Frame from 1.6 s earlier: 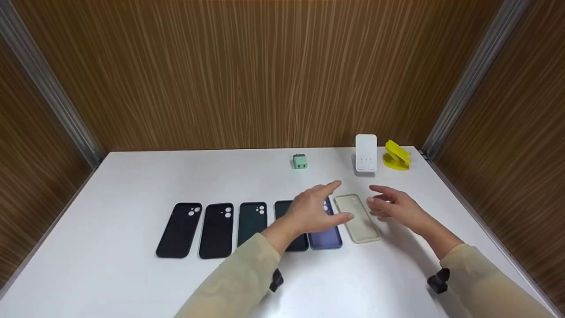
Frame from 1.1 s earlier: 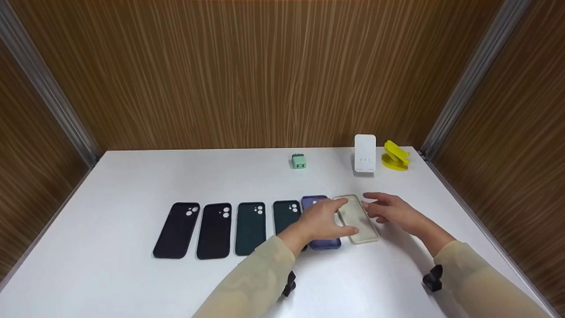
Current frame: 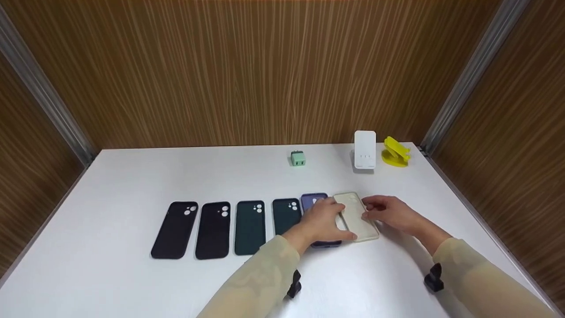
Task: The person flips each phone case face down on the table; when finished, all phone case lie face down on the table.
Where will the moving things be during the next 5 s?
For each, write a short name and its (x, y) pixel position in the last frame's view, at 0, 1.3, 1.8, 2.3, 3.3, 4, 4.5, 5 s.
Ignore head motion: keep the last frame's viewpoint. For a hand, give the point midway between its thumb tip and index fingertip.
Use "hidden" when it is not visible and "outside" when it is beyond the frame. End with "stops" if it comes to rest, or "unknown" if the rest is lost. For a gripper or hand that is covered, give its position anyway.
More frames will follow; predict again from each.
left hand: (355, 219) (364, 216) (369, 210) (366, 208) (367, 207) (365, 207) (361, 208) (360, 204)
right hand: (366, 206) (369, 201) (371, 199) (366, 198) (360, 197) stops

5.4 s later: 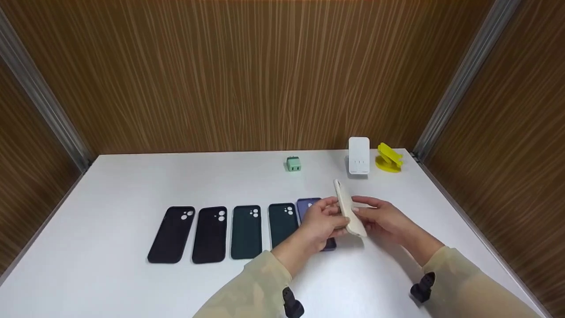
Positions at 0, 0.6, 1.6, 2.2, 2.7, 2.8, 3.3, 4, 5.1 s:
cream phone case: (350, 209) (350, 209) (350, 216) (351, 219) stops
left hand: (350, 207) (343, 206) (343, 212) (346, 215) (348, 220) (348, 221) (345, 220) (321, 205) (310, 223)
right hand: (357, 201) (360, 197) (361, 204) (361, 210) (361, 211) (360, 211) (360, 212) (361, 207) (333, 217)

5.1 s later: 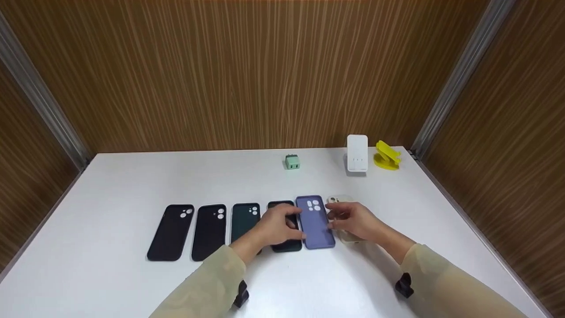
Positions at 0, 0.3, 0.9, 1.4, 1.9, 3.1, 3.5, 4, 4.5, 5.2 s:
left hand: (309, 221) (309, 221) (310, 223) (310, 223) (309, 223) (324, 212) (323, 210) (321, 209) (317, 208) (314, 207)
right hand: (331, 214) (331, 214) (331, 215) (331, 212) (330, 206) (329, 203) (324, 201) (321, 199) (318, 198) (315, 200)

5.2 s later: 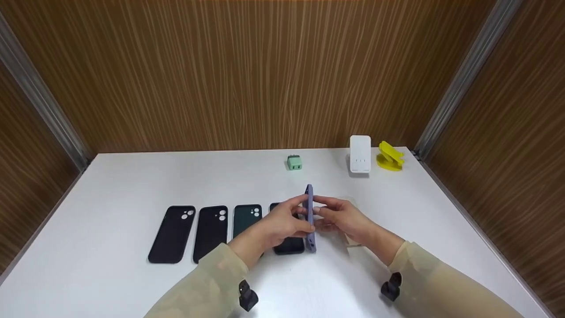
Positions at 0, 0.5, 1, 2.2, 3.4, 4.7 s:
right hand: (318, 202) (321, 203) (328, 203) (333, 201) (333, 201) (333, 206)

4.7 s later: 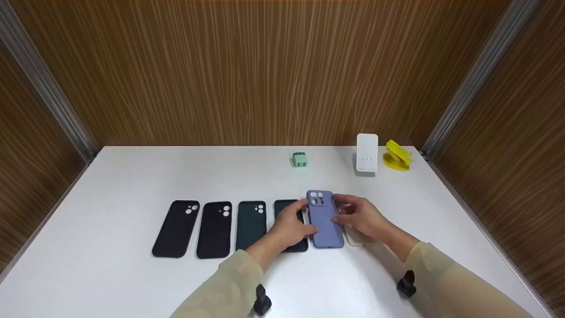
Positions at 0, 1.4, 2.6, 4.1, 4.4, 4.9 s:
left hand: (318, 211) (306, 201) (283, 220) stops
right hand: (338, 205) (338, 198) (305, 217) (305, 222) (305, 221) (306, 216)

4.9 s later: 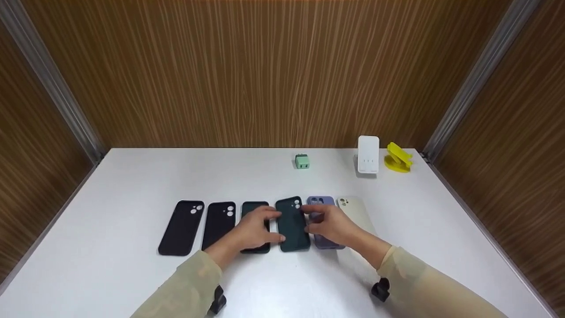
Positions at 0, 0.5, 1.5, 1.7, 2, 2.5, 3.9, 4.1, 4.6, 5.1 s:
dark green phone case: (292, 223) (293, 223) (293, 221) (293, 221) (293, 219) (291, 219) (288, 218) (288, 216) (295, 205) (295, 205)
left hand: (286, 223) (286, 223) (287, 216) (291, 212) (300, 217) (299, 216) (295, 212) (294, 211) (294, 202) (291, 196)
right hand: (308, 216) (308, 211) (311, 209) (310, 209) (309, 207) (303, 206) (296, 206) (296, 207) (304, 199) (310, 196)

